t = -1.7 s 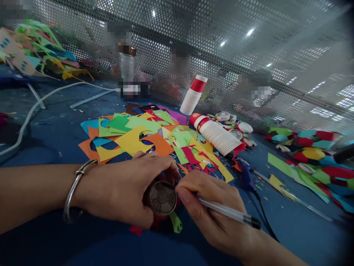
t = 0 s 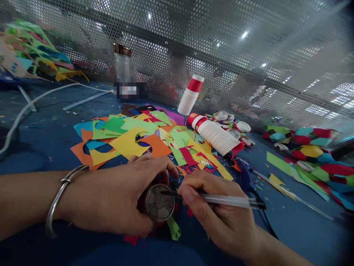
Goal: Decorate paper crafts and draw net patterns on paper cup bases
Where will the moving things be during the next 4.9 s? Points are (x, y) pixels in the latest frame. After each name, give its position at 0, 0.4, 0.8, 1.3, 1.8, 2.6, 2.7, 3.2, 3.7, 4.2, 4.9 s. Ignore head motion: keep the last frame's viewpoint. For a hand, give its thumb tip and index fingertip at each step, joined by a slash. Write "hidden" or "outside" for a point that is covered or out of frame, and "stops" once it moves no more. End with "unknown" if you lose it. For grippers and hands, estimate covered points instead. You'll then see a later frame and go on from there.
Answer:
clear pen with black ends: (213, 199) (213, 198) (214, 197) (212, 197) (209, 196) (209, 205) (210, 208) (214, 210) (216, 212) (212, 209) (213, 211)
right hand: (183, 189)/(180, 199) (183, 189)/(180, 199) (184, 187)/(180, 195) (185, 186)/(180, 195) (181, 186)/(176, 192) (180, 193)/(173, 202) (180, 194)/(173, 202) (182, 197)/(179, 210) (183, 198)/(179, 209) (182, 196)/(175, 205) (183, 195)/(176, 204)

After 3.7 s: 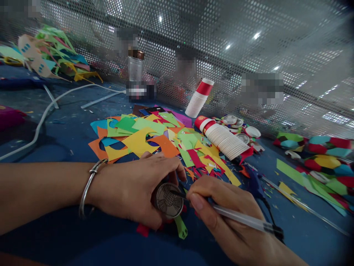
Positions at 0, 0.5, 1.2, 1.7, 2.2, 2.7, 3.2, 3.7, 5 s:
clear pen with black ends: (227, 213) (223, 210) (223, 211) (224, 217) (225, 221) (233, 217) (226, 222) (234, 229) (226, 211)
left hand: (162, 220)/(181, 186) (160, 218)/(181, 185) (161, 218)/(181, 185) (162, 221)/(180, 185) (161, 221)/(180, 185) (164, 225)/(180, 186) (165, 224)/(180, 185) (163, 228)/(177, 187) (161, 225)/(180, 187)
right hand: (194, 197)/(189, 207) (193, 195)/(186, 203) (193, 194)/(187, 202) (191, 199)/(185, 209) (192, 202)/(186, 212) (196, 201)/(192, 210) (191, 204)/(184, 215) (198, 211)/(192, 224) (194, 195)/(188, 204)

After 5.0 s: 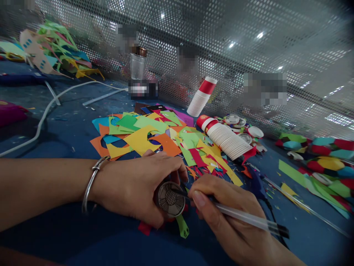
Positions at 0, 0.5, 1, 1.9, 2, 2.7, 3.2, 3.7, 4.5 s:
clear pen with black ends: (229, 211) (228, 220) (236, 221) (231, 205) (229, 206) (233, 220) (228, 224) (228, 223) (224, 213)
left hand: (163, 223)/(182, 186) (166, 223)/(181, 185) (168, 222)/(181, 184) (164, 224)/(180, 187) (163, 222)/(181, 185) (168, 221)/(179, 186) (170, 221)/(180, 189) (169, 219)/(180, 188) (168, 217)/(181, 188)
right hand: (197, 194)/(191, 204) (193, 204)/(188, 217) (198, 205)/(198, 223) (198, 191)/(194, 201) (197, 191)/(192, 201) (198, 207)/(197, 223) (192, 210)/(188, 225) (191, 209)/(185, 221) (190, 202)/(187, 213)

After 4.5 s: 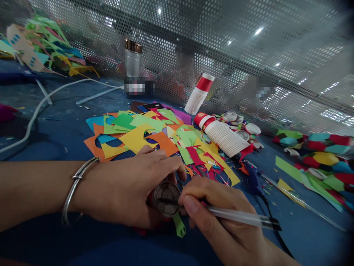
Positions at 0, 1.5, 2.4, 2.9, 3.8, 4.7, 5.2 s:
clear pen with black ends: (220, 212) (215, 205) (216, 204) (216, 209) (216, 213) (229, 212) (235, 212)
left hand: (165, 217)/(178, 187) (160, 209)/(186, 175) (160, 210)/(181, 180) (162, 210)/(180, 179) (160, 216)/(182, 179) (165, 215)/(182, 181) (167, 214)/(181, 180)
right hand: (186, 202)/(183, 213) (186, 195)/(178, 196) (190, 194)/(180, 194) (189, 194)/(179, 196) (193, 196)/(179, 200) (198, 193)/(190, 200) (195, 196)/(191, 210)

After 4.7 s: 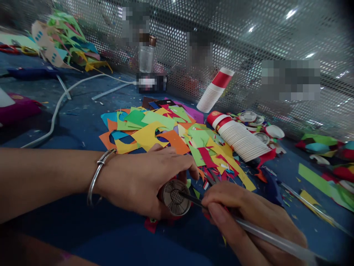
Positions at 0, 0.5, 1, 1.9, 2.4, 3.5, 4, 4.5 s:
clear pen with black ends: (250, 228) (257, 229) (261, 222) (274, 206) (272, 218) (255, 219) (248, 217) (251, 216)
left hand: (176, 217)/(194, 184) (178, 217)/(194, 184) (177, 217)/(195, 184) (167, 224)/(188, 176) (183, 226)/(175, 182) (181, 222)/(175, 185) stops
right hand: (213, 201)/(205, 208) (210, 204)/(205, 217) (212, 209)/(207, 216) (232, 185)/(216, 186) (216, 192)/(210, 203) (208, 194)/(200, 200) (206, 192)/(198, 199) (210, 193)/(202, 199)

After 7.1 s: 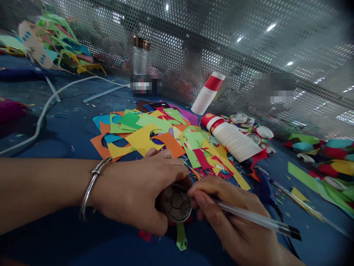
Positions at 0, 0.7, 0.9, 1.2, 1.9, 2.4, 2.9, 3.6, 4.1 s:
paper cup base turtle with net pattern and green head: (178, 203) (177, 203) (177, 203) (177, 203) (179, 198) (187, 176) (190, 176) (194, 176) (190, 184)
clear pen with black ends: (238, 211) (251, 218) (252, 216) (255, 222) (280, 219) (237, 182) (241, 189) (251, 186) (251, 186)
left hand: (164, 217)/(179, 200) (160, 219)/(183, 199) (160, 219)/(183, 197) (161, 220)/(185, 195) (166, 209)/(187, 175) (170, 183)/(204, 153) (171, 180)/(208, 156) (194, 173)/(188, 144) (191, 178)/(190, 147)
right hand: (198, 195)/(191, 200) (205, 196)/(200, 206) (208, 194)/(201, 203) (209, 196)/(201, 206) (229, 185)/(216, 191) (209, 164)/(208, 160) (201, 169)/(206, 165) (216, 161)/(217, 158) (214, 162)/(218, 161)

